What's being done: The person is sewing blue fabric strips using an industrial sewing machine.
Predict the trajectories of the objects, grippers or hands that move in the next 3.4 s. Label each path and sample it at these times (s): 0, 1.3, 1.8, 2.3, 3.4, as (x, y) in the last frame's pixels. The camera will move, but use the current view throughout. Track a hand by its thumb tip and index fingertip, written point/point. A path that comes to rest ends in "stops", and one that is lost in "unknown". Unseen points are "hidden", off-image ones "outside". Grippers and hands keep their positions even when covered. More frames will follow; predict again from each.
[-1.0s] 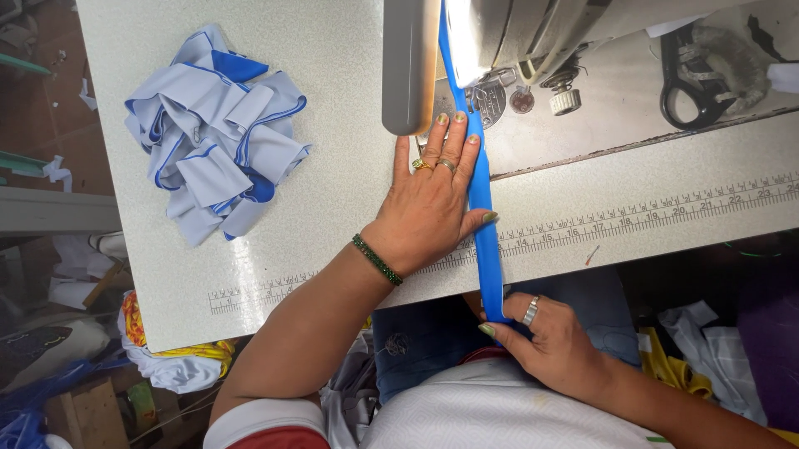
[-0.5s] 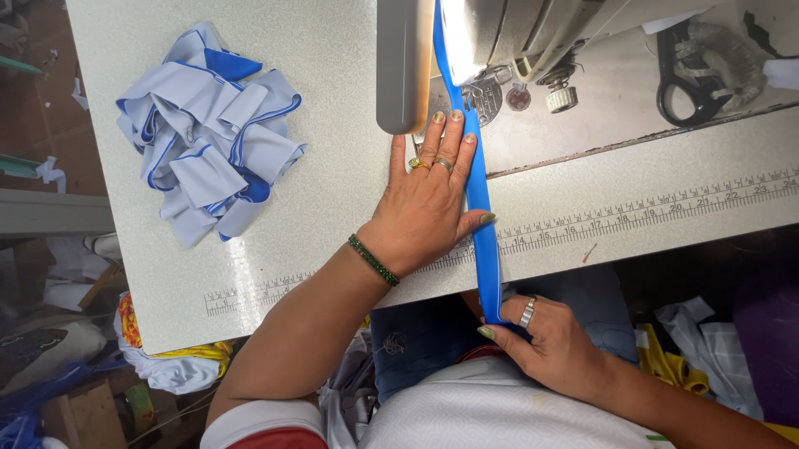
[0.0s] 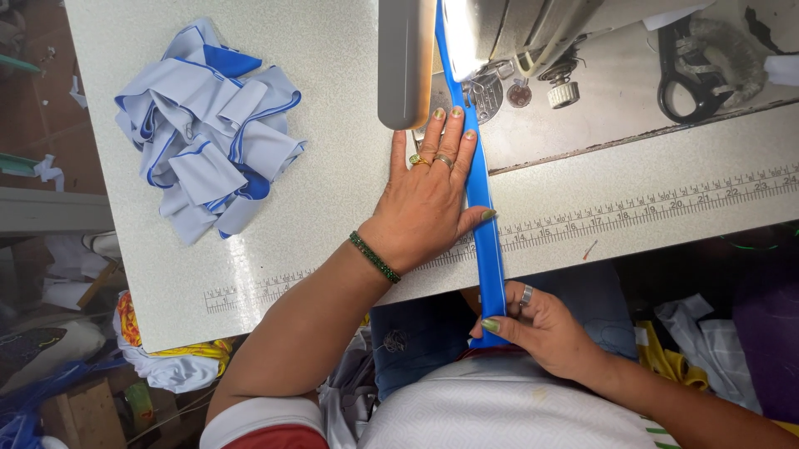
blue fabric strip: (481, 206) (479, 178) (469, 134) (462, 114) (461, 113)
left hand: (492, 214)/(474, 129) (495, 216)/(475, 131) (489, 202)/(469, 126) (466, 189)/(468, 186) (451, 169)/(467, 159)
right hand: (487, 323)/(486, 320) (491, 301)/(488, 257) (512, 246)/(482, 232) (510, 193)/(478, 183) (501, 161)/(476, 156)

